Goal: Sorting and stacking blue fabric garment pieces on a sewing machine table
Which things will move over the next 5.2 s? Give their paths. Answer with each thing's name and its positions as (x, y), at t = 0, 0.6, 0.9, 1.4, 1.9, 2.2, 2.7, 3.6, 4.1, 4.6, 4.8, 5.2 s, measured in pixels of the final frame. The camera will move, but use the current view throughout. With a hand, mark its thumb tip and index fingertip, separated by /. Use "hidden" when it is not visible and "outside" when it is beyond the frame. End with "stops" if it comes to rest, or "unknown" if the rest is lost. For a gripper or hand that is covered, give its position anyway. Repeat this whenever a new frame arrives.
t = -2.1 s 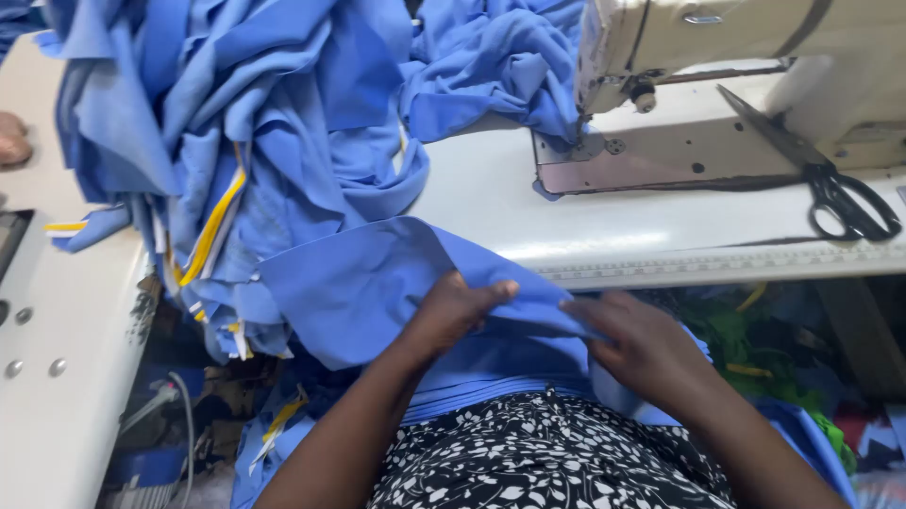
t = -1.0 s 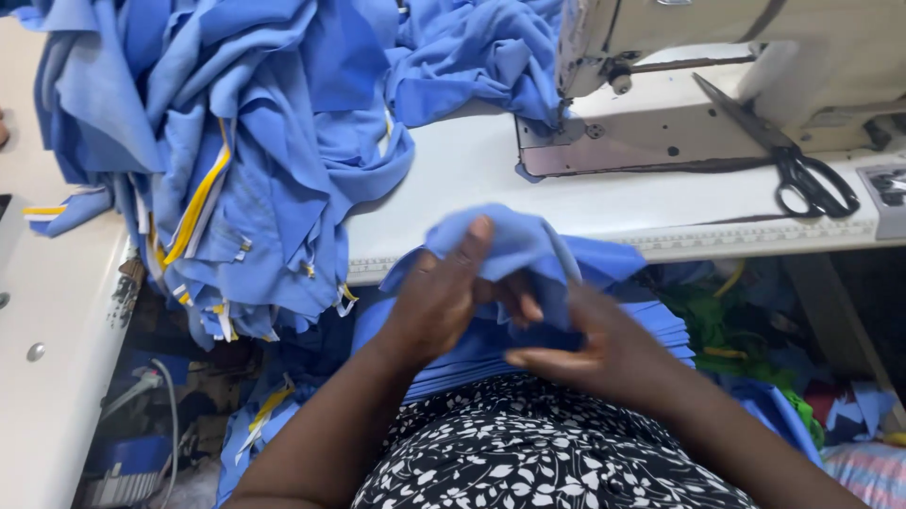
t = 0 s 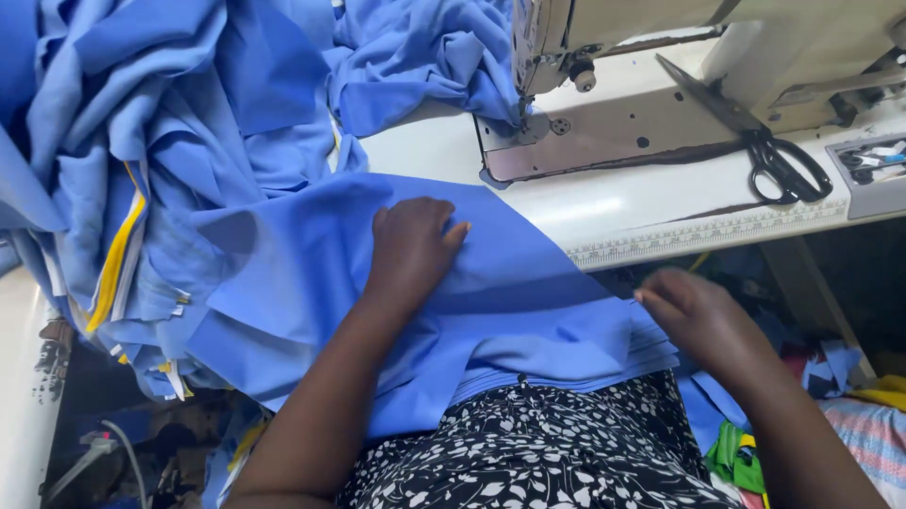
plain darker blue fabric panel: (396, 297) (418, 272) (405, 260) (541, 201) stops
light blue garment piece with striped trim: hidden hidden (153, 32) outside (386, 176) (400, 218) (459, 320) (472, 296) (440, 271) (444, 253) stops
left hand: (466, 229)/(451, 224) (438, 159)/(418, 131) (249, 48)/(238, 72) outside (262, 64)/(280, 105) (279, 146)/(292, 150) (467, 286)/(483, 260) (505, 237)/(509, 227) (425, 150)/(393, 137) (436, 127)/(424, 127) (438, 129)/(421, 128) (442, 143)/(432, 141)
right hand: (643, 296)/(643, 307) (457, 249)/(454, 202) (573, 256)/(565, 231) (547, 285)/(532, 264) (472, 331)/(479, 262) (503, 242)/(491, 228) (505, 254)/(501, 265) (523, 235)/(520, 230) (569, 320)/(574, 323) (561, 302)/(572, 308) (561, 301)/(570, 300) (560, 302)/(560, 301)

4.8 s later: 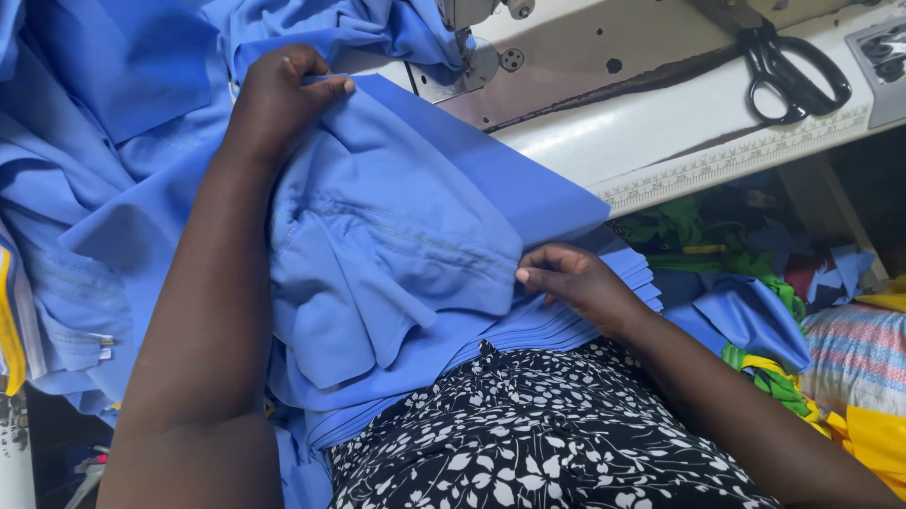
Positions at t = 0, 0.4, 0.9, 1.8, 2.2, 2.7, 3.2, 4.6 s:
plain darker blue fabric panel: (474, 167) (474, 167) (474, 167) (157, 240) (251, 204) (256, 217) (258, 198) (231, 178)
light blue garment piece with striped trim: (382, 240) (389, 236) (403, 238) (408, 236) (450, 247) (435, 256) (440, 245) (406, 199)
left hand: (350, 87)/(330, 89) (361, 103)/(350, 101) (372, 91)/(349, 92) (368, 95)/(351, 92) (454, 99)/(441, 77) (490, 138)/(471, 116) (484, 125)/(487, 119) (507, 137)/(484, 63)
right hand: (521, 277)/(532, 273) (521, 277)/(522, 273) (552, 280)/(560, 275) (571, 220)/(577, 221) (603, 309)/(622, 308) (599, 311)/(607, 305) (597, 299)/(606, 298) outside/(838, 62)

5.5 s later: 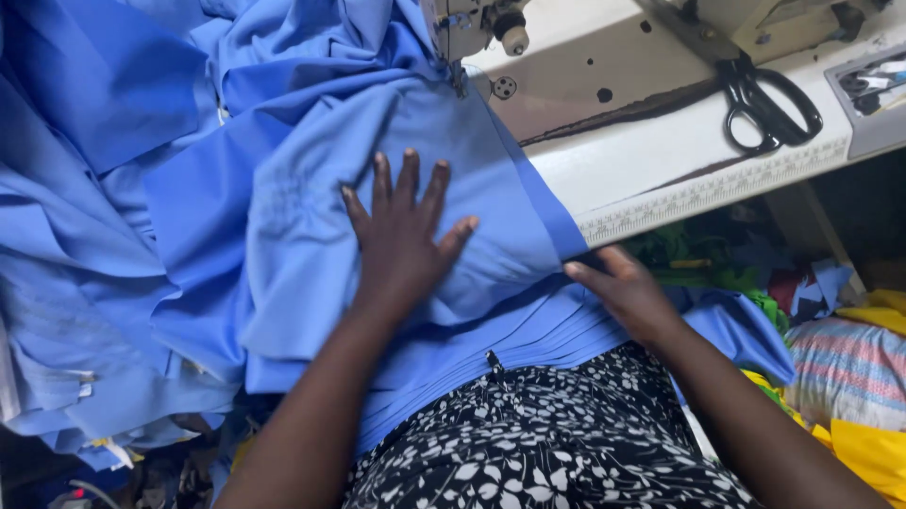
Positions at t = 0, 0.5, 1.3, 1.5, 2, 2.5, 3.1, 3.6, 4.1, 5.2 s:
plain darker blue fabric panel: (219, 233) (252, 301) (249, 312) (256, 307) (260, 297) (263, 296) (269, 299) (197, 226) (203, 196) (203, 196)
light blue garment piece with striped trim: (382, 212) (338, 194) (345, 194) (344, 182) (356, 156) (358, 158) (359, 159) (327, 142) (311, 124) (311, 104)
left hand: (473, 225)/(443, 164) (432, 272)/(446, 221) (489, 332)/(505, 277) (486, 299)/(504, 247) (508, 260)/(510, 218) (521, 261)/(522, 236) (498, 272)/(516, 240) (453, 180)/(483, 165) (478, 161)/(469, 139) (448, 126)/(460, 118)
right hand: (557, 266)/(565, 241) (501, 320)/(494, 305) (518, 319)/(514, 316) (521, 302)/(512, 301) (518, 243)/(513, 247) (521, 258)/(521, 269) (537, 264)/(528, 239) (494, 178)/(488, 164) (505, 137)/(501, 137) (853, 11)/outside

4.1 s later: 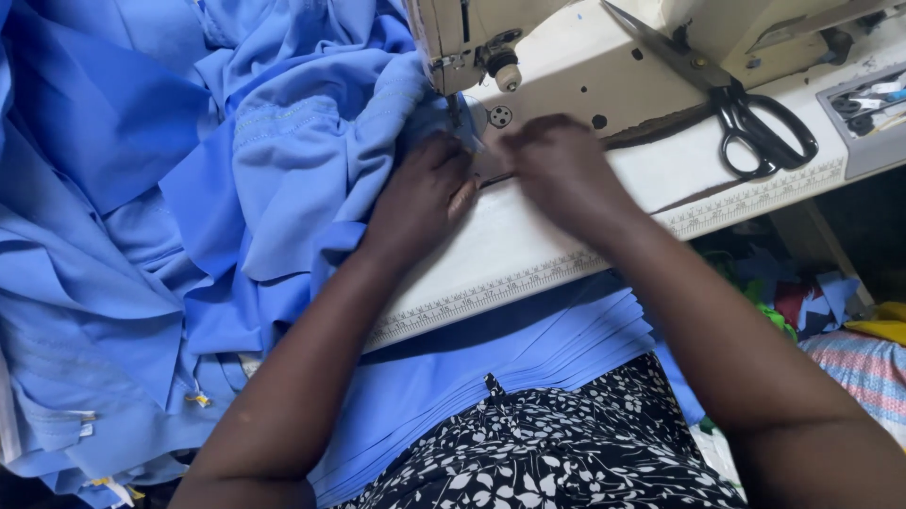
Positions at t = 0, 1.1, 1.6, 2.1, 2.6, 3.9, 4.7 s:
plain darker blue fabric panel: (212, 226) (213, 226) (207, 233) (285, 297) (418, 315) (375, 300) (461, 224)
light blue garment piece with striped trim: (319, 156) (318, 137) (310, 151) (414, 225) (340, 189) (222, 180) (222, 180)
light blue garment piece with striped trim: hidden hidden hidden hidden hidden outside (429, 410)
left hand: (482, 187)/(473, 165) (452, 154)/(464, 145) (445, 174)/(445, 140) (484, 341)/(443, 230) (269, 170)/(274, 184) outside outside
right hand: (509, 163)/(505, 163) (849, 39)/(852, 5) (835, 53)/(851, 28) (537, 299)/(520, 299) (542, 340)/(576, 360) (553, 325)/(565, 354) (534, 349)/(523, 311)

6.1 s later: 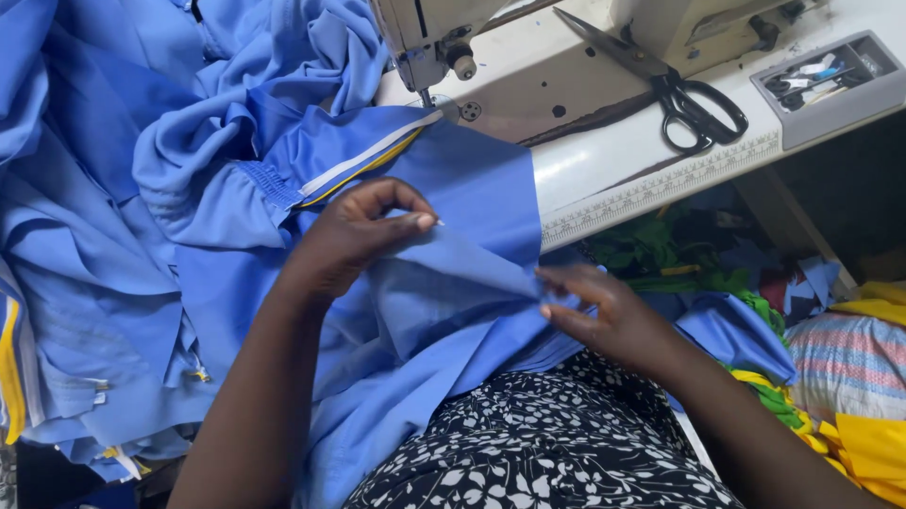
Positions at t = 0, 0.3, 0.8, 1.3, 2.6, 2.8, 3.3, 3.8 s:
plain darker blue fabric panel: (425, 184) (425, 184) (425, 184) (425, 184) (302, 242) (296, 243) (316, 229) (357, 203)
light blue garment piece with striped trim: (418, 318) (430, 320) (457, 269) (476, 268) (466, 262) (461, 260) (468, 254) (476, 272)
left hand: (430, 222)/(427, 209) (481, 282)/(486, 232) (466, 125)/(454, 130) (521, 152)/(519, 141) (438, 135)/(427, 134) (412, 113)/(407, 123) (436, 120)/(416, 112) (509, 179)/(518, 155)
right hand: (552, 317)/(542, 276) (500, 263)/(501, 249) (511, 284)/(507, 285) (537, 260)/(524, 211) (517, 193)/(515, 174) (517, 198)/(515, 170) (517, 197)/(514, 171) (512, 191)/(517, 167)

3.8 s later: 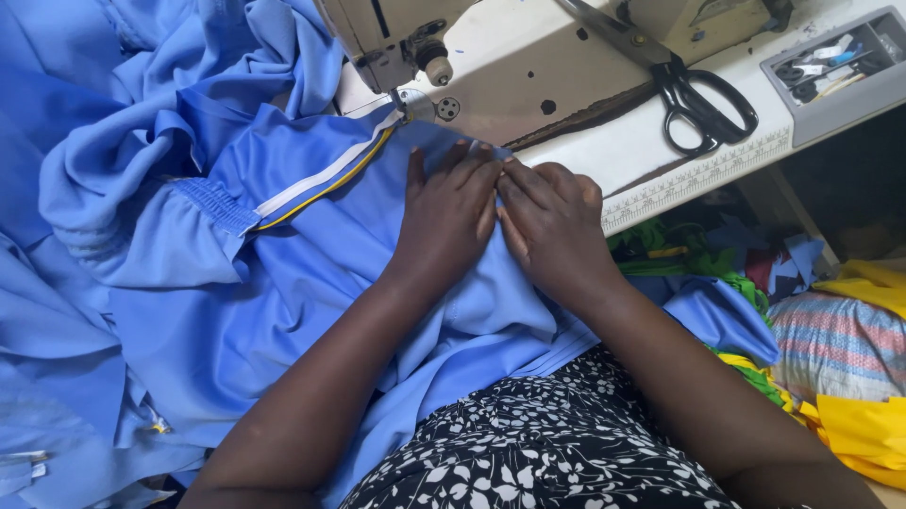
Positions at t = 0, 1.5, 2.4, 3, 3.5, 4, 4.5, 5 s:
plain darker blue fabric panel: (311, 262) (216, 306) (224, 347) (236, 365) (340, 359) (359, 384) (245, 381) (243, 389)
light blue garment piece with striped trim: (460, 304) (408, 293) (382, 280) (377, 288) (329, 294) (316, 293) (366, 302) (372, 305)
left hand: (494, 196)/(502, 168) (424, 176)/(419, 130) (492, 371)/(504, 316) (456, 374)/(456, 354) (309, 252)/(324, 229) (293, 240)/(304, 223) (435, 332)/(419, 302) (445, 347)/(456, 317)
right hand: (497, 213)/(502, 182) (747, 14)/(752, 26) (543, 295)/(543, 289) (494, 358)/(490, 338) (441, 364)/(434, 345) (466, 330)/(466, 308) (508, 357)/(507, 346) (515, 349)/(498, 323)

